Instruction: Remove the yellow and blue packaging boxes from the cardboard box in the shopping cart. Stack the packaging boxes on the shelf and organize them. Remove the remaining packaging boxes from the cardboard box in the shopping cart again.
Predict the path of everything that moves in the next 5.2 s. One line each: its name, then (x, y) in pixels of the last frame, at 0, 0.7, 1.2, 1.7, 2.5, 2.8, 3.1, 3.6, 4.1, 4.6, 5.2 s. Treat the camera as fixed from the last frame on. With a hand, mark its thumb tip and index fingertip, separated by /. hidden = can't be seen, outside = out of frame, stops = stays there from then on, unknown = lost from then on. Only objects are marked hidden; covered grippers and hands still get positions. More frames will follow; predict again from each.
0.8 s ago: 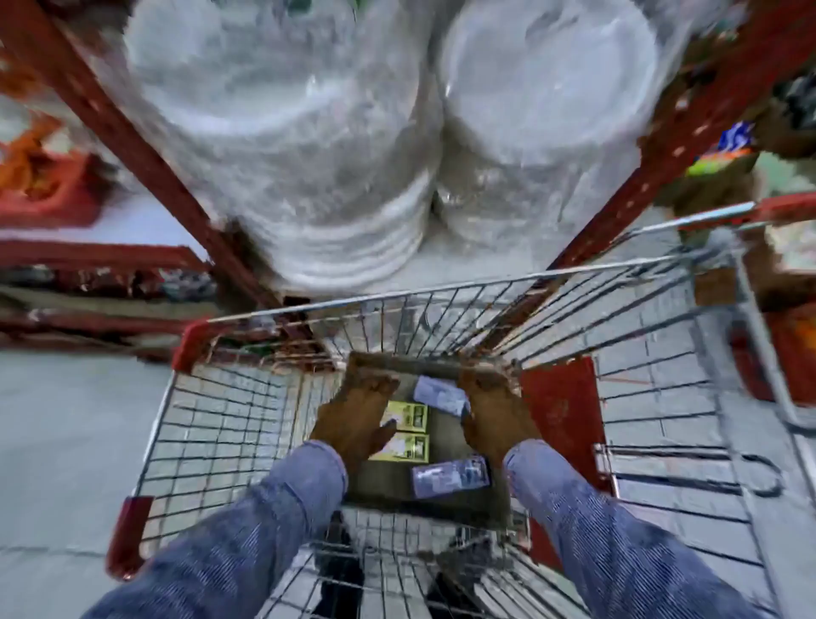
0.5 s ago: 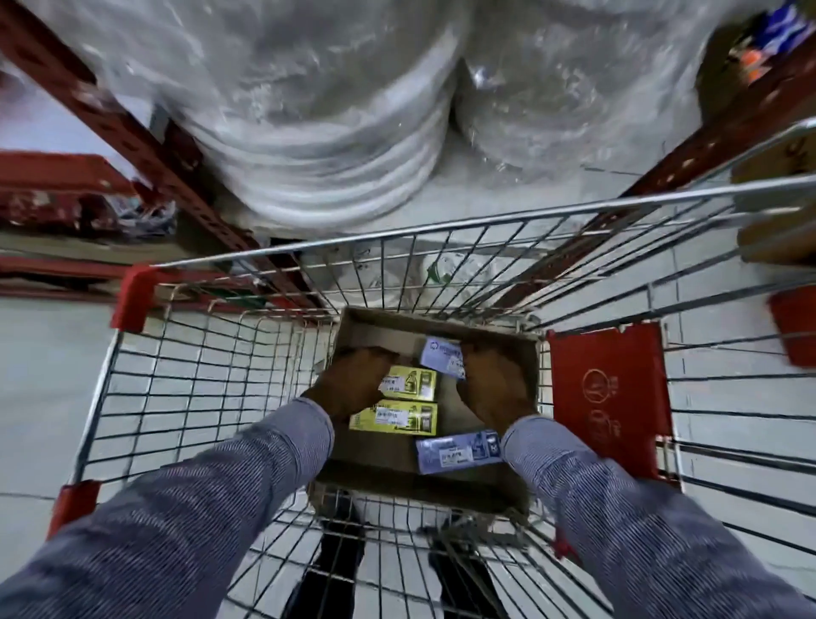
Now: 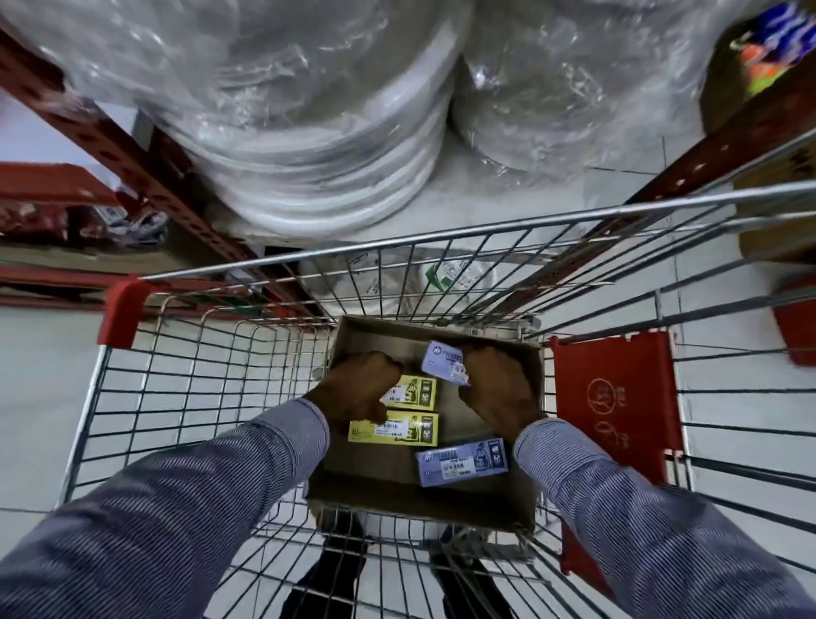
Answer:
yellow packaging box: (394, 428) (394, 428) (394, 428) (394, 428) (394, 428) (394, 428) (394, 428) (394, 428) (394, 428) (402, 415) (97, 167)
blue packaging box: (462, 462) (462, 462) (462, 462) (462, 462) (462, 462) (462, 462) (462, 462) (462, 462) (462, 462) (456, 458) (648, 350)

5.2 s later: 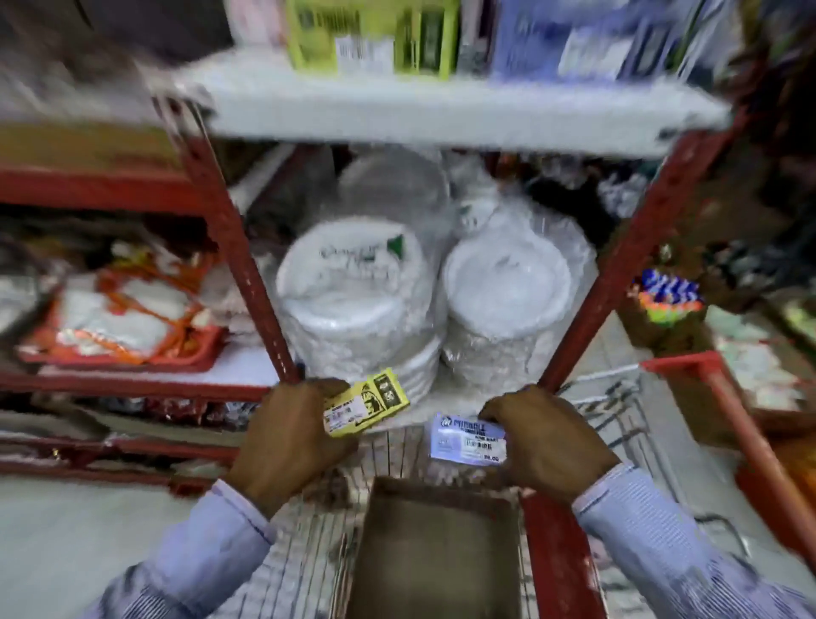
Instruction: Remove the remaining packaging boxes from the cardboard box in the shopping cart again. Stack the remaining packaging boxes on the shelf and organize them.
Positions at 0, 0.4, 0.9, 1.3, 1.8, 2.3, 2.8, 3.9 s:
yellow packaging box: (362, 403) (291, 125) outside outside outside outside stops
blue packaging box: (474, 442) (573, 156) outside outside outside outside stops
left hand: (360, 437)/(355, 399) (275, 217)/(272, 117) outside outside outside outside outside outside
right hand: (477, 472)/(496, 438) (574, 238)/(582, 166) outside outside outside outside outside outside

